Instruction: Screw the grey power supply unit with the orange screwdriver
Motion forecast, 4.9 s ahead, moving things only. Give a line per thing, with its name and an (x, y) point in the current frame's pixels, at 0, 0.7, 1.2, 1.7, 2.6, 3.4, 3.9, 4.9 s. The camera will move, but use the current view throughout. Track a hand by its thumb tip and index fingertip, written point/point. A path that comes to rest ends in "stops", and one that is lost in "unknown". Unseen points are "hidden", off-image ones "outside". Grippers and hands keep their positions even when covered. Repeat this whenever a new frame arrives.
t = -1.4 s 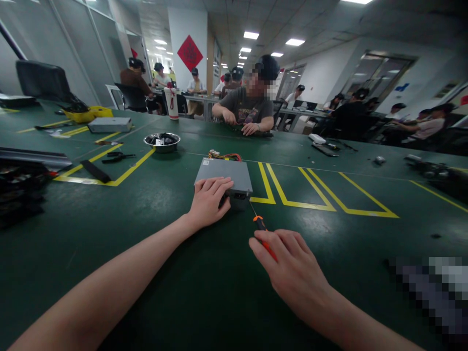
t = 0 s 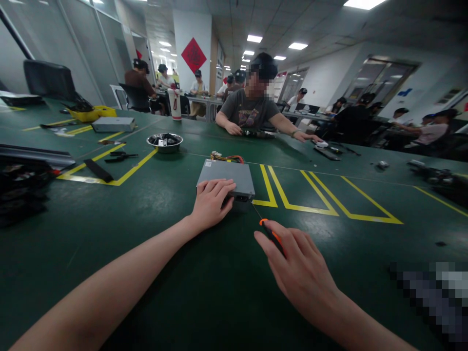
orange and black screwdriver: (267, 228) (264, 228) (265, 228) (264, 226) (263, 229) (263, 227) (251, 229) (247, 229)
right hand: (275, 248)/(256, 235) (268, 250)/(257, 243) (267, 249)/(260, 244) (268, 248)/(262, 239) (261, 251)/(260, 240) (268, 251)/(258, 245) (258, 250)/(249, 245) (252, 257)/(240, 246)

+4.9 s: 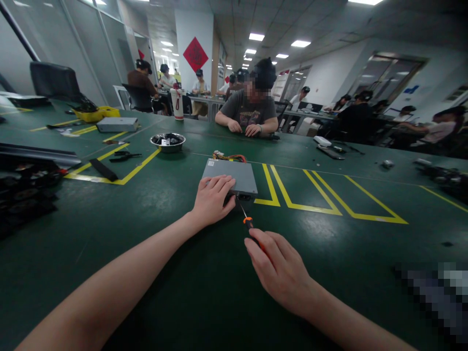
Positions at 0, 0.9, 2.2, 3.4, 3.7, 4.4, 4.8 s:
right hand: (255, 255)/(243, 244) (253, 254)/(242, 246) (251, 249)/(245, 249) (255, 244)/(247, 236) (250, 245)/(251, 228) (249, 243)/(254, 223) (256, 238)/(255, 221)

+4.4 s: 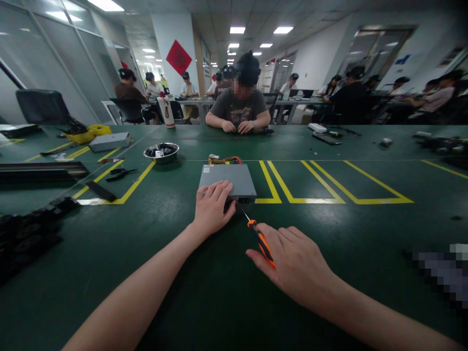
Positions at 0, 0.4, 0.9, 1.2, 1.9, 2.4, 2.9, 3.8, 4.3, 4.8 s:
orange and black screwdriver: (256, 230) (257, 226) (255, 228) (257, 228) (256, 228) (275, 224) (271, 227) (270, 231) (263, 232) (265, 230)
right hand: (251, 250)/(255, 228) (258, 245)/(256, 227) (261, 246)/(251, 236) (266, 242)/(255, 236) (270, 246)/(255, 239) (287, 241)/(275, 236) (273, 242)/(270, 240) (281, 247)/(262, 235) (272, 249)/(256, 242) (277, 251)/(262, 244)

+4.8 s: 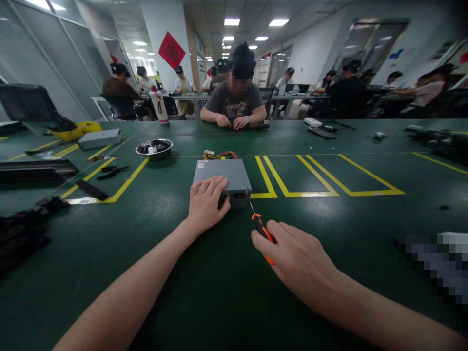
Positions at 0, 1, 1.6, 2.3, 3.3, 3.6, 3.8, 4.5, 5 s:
orange and black screwdriver: (259, 224) (265, 218) (271, 219) (265, 221) (263, 220) (263, 221) (262, 225) (269, 223) (268, 223)
right hand: (271, 245)/(256, 238) (274, 241)/(258, 222) (261, 240)/(263, 212) (271, 240)/(256, 224) (261, 246)/(256, 225) (269, 241)/(264, 231) (274, 248)/(257, 238) (274, 236)/(271, 225) (277, 232)/(273, 218)

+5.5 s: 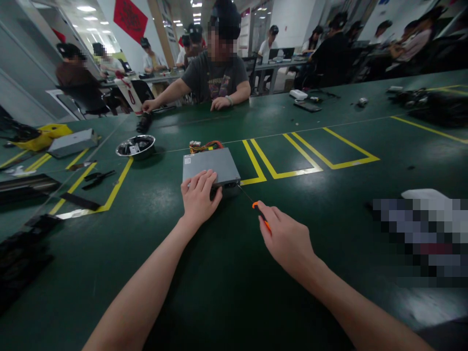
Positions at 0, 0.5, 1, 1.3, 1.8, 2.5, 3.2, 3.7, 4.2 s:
orange and black screwdriver: (258, 210) (255, 214) (244, 219) (241, 217) (243, 214) (243, 217) (236, 222) (238, 221) (233, 224)
right hand: (263, 220)/(256, 206) (255, 223)/(253, 208) (247, 228)/(243, 215) (243, 225)/(240, 213) (244, 221)/(241, 213) (244, 221)/(242, 214) (237, 216)/(231, 223) (239, 214)/(230, 220) (237, 218)/(224, 224)

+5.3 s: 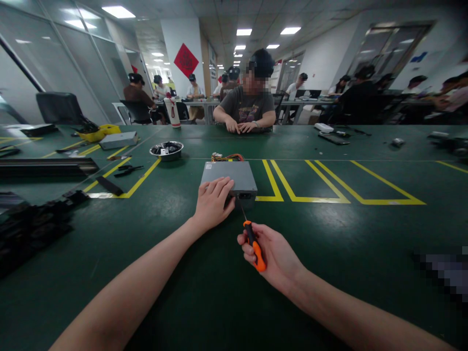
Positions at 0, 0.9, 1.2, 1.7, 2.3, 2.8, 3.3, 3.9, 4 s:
left hand: (233, 198)/(235, 183) (237, 206)/(247, 204) (240, 204)/(245, 203) (224, 194)/(231, 181) (210, 179)/(200, 166) (209, 182)/(208, 171) (209, 181)/(208, 170) (229, 195)/(234, 185) (231, 196)/(234, 185)
right hand: (251, 224)/(245, 230) (247, 227)/(249, 228) (236, 261)/(234, 238) (248, 252)/(245, 246) (243, 247)/(246, 227) (250, 246)/(247, 235) (253, 248)/(247, 243) (252, 247)/(249, 237) (246, 244)/(251, 226)

